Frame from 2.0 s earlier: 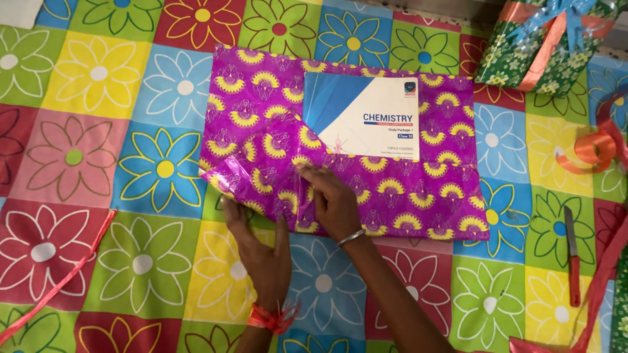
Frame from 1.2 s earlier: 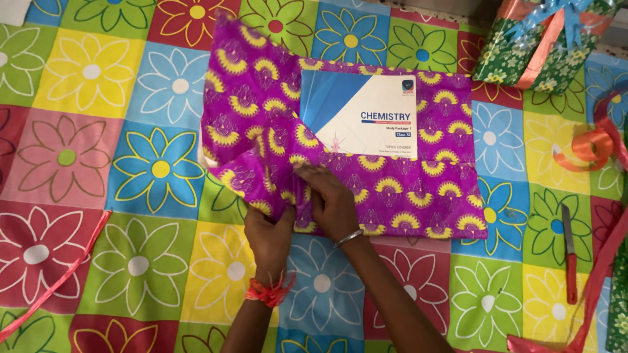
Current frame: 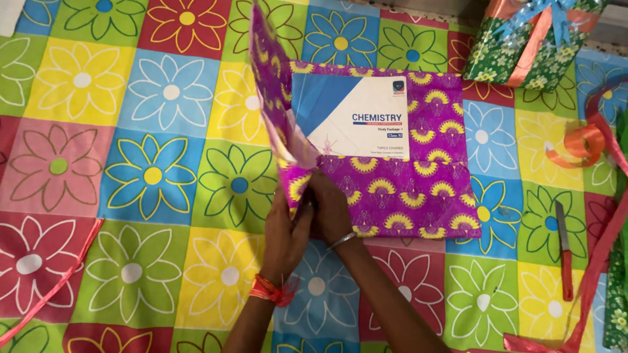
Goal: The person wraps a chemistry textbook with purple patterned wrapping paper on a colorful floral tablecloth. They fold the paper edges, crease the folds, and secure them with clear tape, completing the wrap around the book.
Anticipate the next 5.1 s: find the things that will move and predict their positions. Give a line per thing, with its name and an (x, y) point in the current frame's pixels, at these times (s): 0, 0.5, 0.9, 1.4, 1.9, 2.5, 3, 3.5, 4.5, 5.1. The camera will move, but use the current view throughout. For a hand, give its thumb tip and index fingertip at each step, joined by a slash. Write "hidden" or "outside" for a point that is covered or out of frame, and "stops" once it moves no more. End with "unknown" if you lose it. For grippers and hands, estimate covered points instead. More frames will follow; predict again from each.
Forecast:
purple wrapping paper with yellow fan pattern: (363, 152) (379, 150) (378, 152) (377, 152) (380, 152) (380, 154) (380, 152) (380, 150) (374, 147) (383, 155)
left hand: (308, 204)/(298, 176) (326, 207)/(313, 168) (358, 222)/(319, 171) (366, 234)/(333, 175) (353, 231)/(340, 183) (363, 244)/(336, 189) (280, 211)/(281, 196) (309, 191)/(294, 158) (329, 90)/(322, 63) (323, 182)/(321, 154)
right hand: (302, 199)/(302, 183) (314, 197)/(319, 170) (348, 173)/(341, 158) (451, 160)/(428, 139) (277, 185)/(278, 155) (305, 172)/(310, 141) (314, 172)/(319, 142) (317, 169)/(320, 141) (321, 165)/(326, 138) (327, 175)/(333, 145)

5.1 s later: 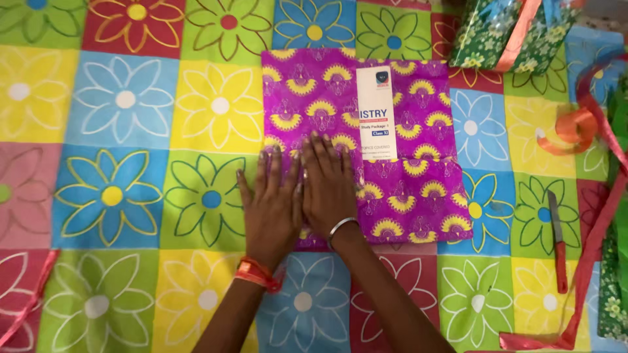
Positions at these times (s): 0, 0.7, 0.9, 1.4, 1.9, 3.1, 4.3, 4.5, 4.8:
purple wrapping paper with yellow fan pattern: (363, 151) (352, 155) (348, 153) (350, 148) stops
left hand: (300, 186)/(295, 155) (307, 194)/(300, 162) (316, 201)/(296, 163) (324, 202)/(300, 163) (326, 203)/(301, 162) (337, 225)/(325, 171) (339, 188)/(327, 155) (339, 188)/(327, 154) (340, 187)/(312, 153)
right hand: (304, 176)/(308, 142) (322, 192)/(344, 157) (331, 194)/(351, 161) (376, 160)/(387, 139) (374, 155)/(382, 123) (275, 197)/(279, 160) (385, 158)/(360, 133) (370, 163)/(350, 139) (402, 161)/(384, 138)

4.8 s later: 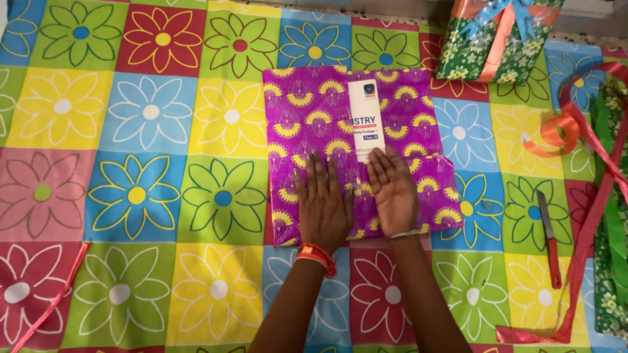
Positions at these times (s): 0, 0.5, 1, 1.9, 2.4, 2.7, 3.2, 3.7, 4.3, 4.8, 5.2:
left hand: (350, 187)/(326, 158) (348, 187)/(326, 158) (349, 189)/(326, 159) (346, 192)/(325, 158) (349, 186)/(329, 159) (350, 188)/(328, 158) (350, 187)/(329, 159) (349, 188)/(329, 158) (350, 187)/(329, 157) (350, 188)/(329, 159) (351, 188)/(345, 160)
right hand: (402, 164)/(387, 145) (353, 181)/(350, 170) (346, 179)/(353, 171) (347, 173)/(352, 169) (349, 168)/(355, 169) (364, 164)/(359, 160) (349, 182)/(352, 169) (354, 171)/(354, 166) (350, 181)/(353, 168) (358, 168)/(359, 166) (369, 167)/(366, 163)

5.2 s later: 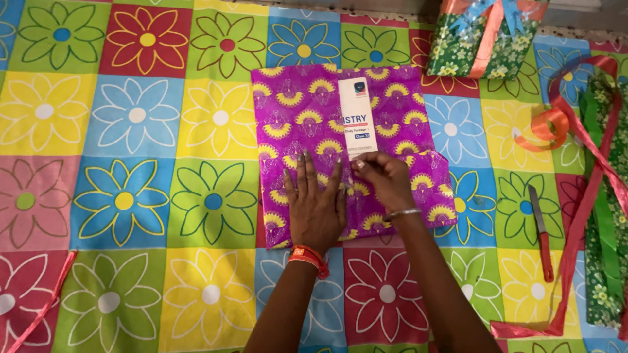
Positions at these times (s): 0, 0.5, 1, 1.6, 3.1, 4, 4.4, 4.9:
left hand: (343, 187)/(336, 159) (337, 188)/(333, 159) (336, 190)/(331, 160) (336, 194)/(316, 161) (295, 204)/(269, 172) (309, 163)/(271, 126) (311, 155)/(280, 119) (314, 204)/(295, 167)
right hand: (361, 165)/(358, 161) (510, 191)/(514, 189) (468, 232)/(467, 226) (448, 226)/(444, 214) (347, 203)/(355, 204) (347, 205)/(356, 204) (348, 204)/(357, 204) (340, 200)/(348, 183)

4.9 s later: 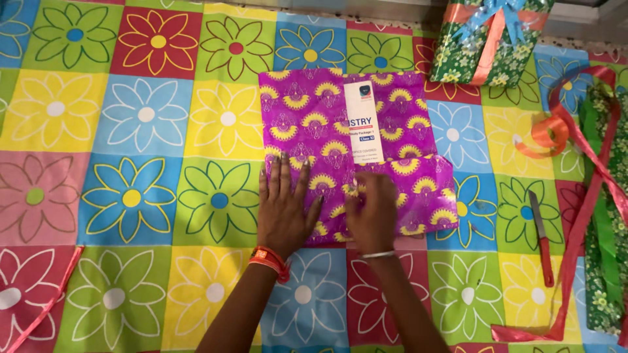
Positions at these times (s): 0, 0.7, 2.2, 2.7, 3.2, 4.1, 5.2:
left hand: (321, 196)/(304, 160) (321, 196)/(304, 158) (345, 201)/(345, 173) (339, 203)/(344, 172) (353, 203)/(370, 176) (353, 202)/(364, 167) (360, 199)/(360, 163)
right hand: (346, 194)/(354, 178) (271, 125)/(271, 96) (369, 162)/(377, 136) (329, 238)/(343, 202) (375, 204)/(387, 174) (405, 252)/(414, 230) (443, 173)/(449, 152)

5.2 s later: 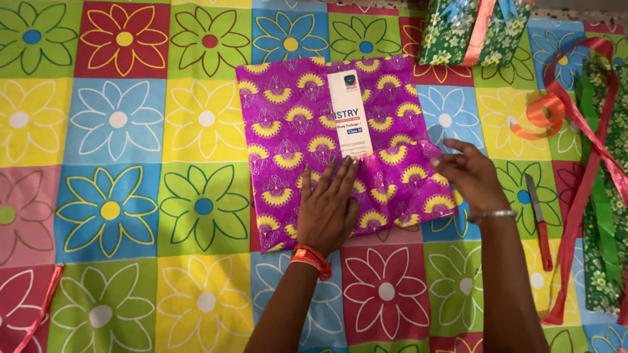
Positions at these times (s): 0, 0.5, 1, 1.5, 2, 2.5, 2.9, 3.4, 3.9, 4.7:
left hand: (353, 198)/(351, 159) (355, 200)/(352, 159) (356, 201)/(353, 160) (355, 200)/(352, 160) (356, 199)/(353, 161) (358, 199)/(352, 162) (366, 199)/(354, 165) (386, 227)/(357, 161) (387, 239)/(354, 162) (386, 235)/(354, 162)
right hand: (439, 164)/(445, 141) (444, 140)/(441, 120) (437, 205)/(427, 186) (441, 170)/(436, 155) (406, 263)/(410, 239) (385, 252)/(402, 223) (395, 245)/(417, 221) (431, 158)/(439, 133) (434, 147)/(440, 116) (460, 147)/(467, 131)

